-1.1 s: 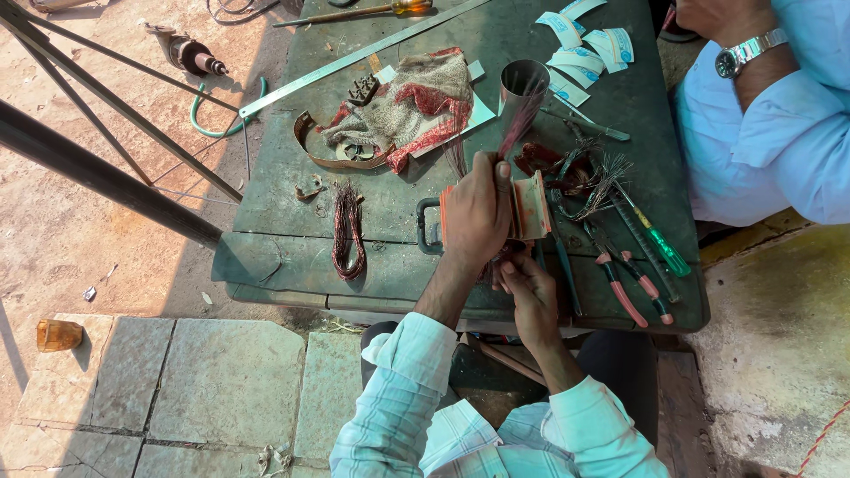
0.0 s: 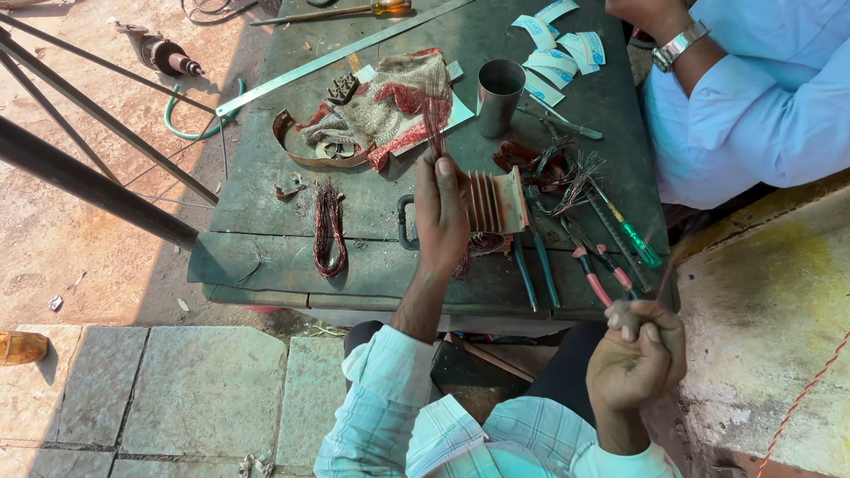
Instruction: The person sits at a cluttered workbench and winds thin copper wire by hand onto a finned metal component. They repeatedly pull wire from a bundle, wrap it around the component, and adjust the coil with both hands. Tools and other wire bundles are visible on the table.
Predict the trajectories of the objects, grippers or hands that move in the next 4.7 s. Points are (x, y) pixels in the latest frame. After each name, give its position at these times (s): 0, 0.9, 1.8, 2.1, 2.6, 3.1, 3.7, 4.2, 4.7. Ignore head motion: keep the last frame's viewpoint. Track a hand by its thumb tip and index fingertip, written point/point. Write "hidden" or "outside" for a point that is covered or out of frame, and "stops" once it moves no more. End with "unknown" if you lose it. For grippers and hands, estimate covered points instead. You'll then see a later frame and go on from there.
bundle of loose copper wire strands: (434, 143) (478, 198) (325, 206) (331, 204) (472, 153) (463, 141) (414, 153) (421, 219) (412, 221)
left hand: (447, 161)/(459, 171) (476, 225)/(498, 229) (335, 231)/(360, 233) (344, 231)/(369, 235) (473, 167)/(468, 163) (462, 158)/(458, 164) (425, 171)/(439, 175) (427, 236)/(450, 238) (423, 242)/(443, 251)
right hand: (639, 323)/(629, 309) (504, 255)/(498, 235) (467, 285)/(467, 270) (481, 269)/(475, 263) (485, 253)/(475, 262) (539, 305)/(525, 315) (677, 311)/(661, 303) (453, 262)/(456, 247) (435, 278)/(432, 265)

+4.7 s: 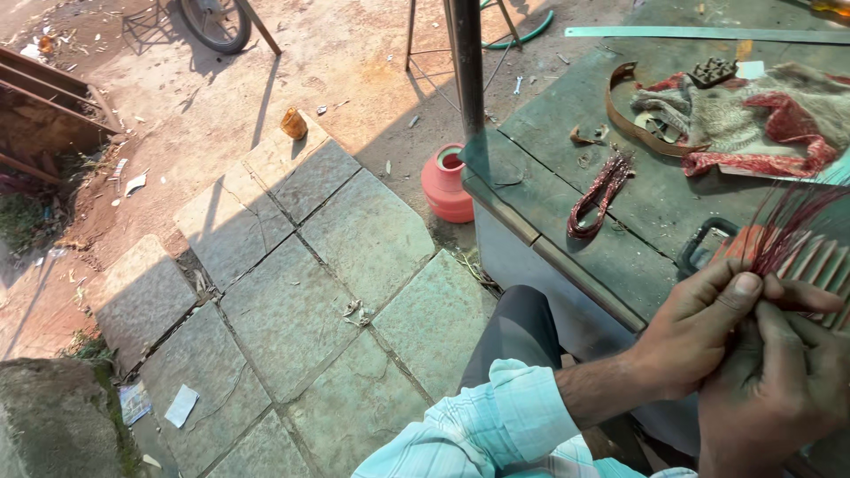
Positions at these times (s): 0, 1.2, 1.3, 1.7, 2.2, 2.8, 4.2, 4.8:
bundle of loose copper wire strands: (766, 259) (810, 220) (824, 223) outside outside outside (837, 195) outside
finned metal motor housing: (804, 270) (821, 295) (822, 299) (797, 293) (810, 295) (825, 297) (825, 297) outside
left hand: (745, 284)/(760, 307) (803, 244)/(804, 255) (818, 244)/(818, 251) outside outside outside (837, 218)/(846, 213) outside/(843, 237)
right hand: (750, 329)/(761, 315) (709, 348)/(716, 338) (710, 350)/(718, 339) (753, 353)/(745, 341) (769, 407)/(740, 407) outside (706, 355)/(712, 341) (741, 357)/(728, 344)

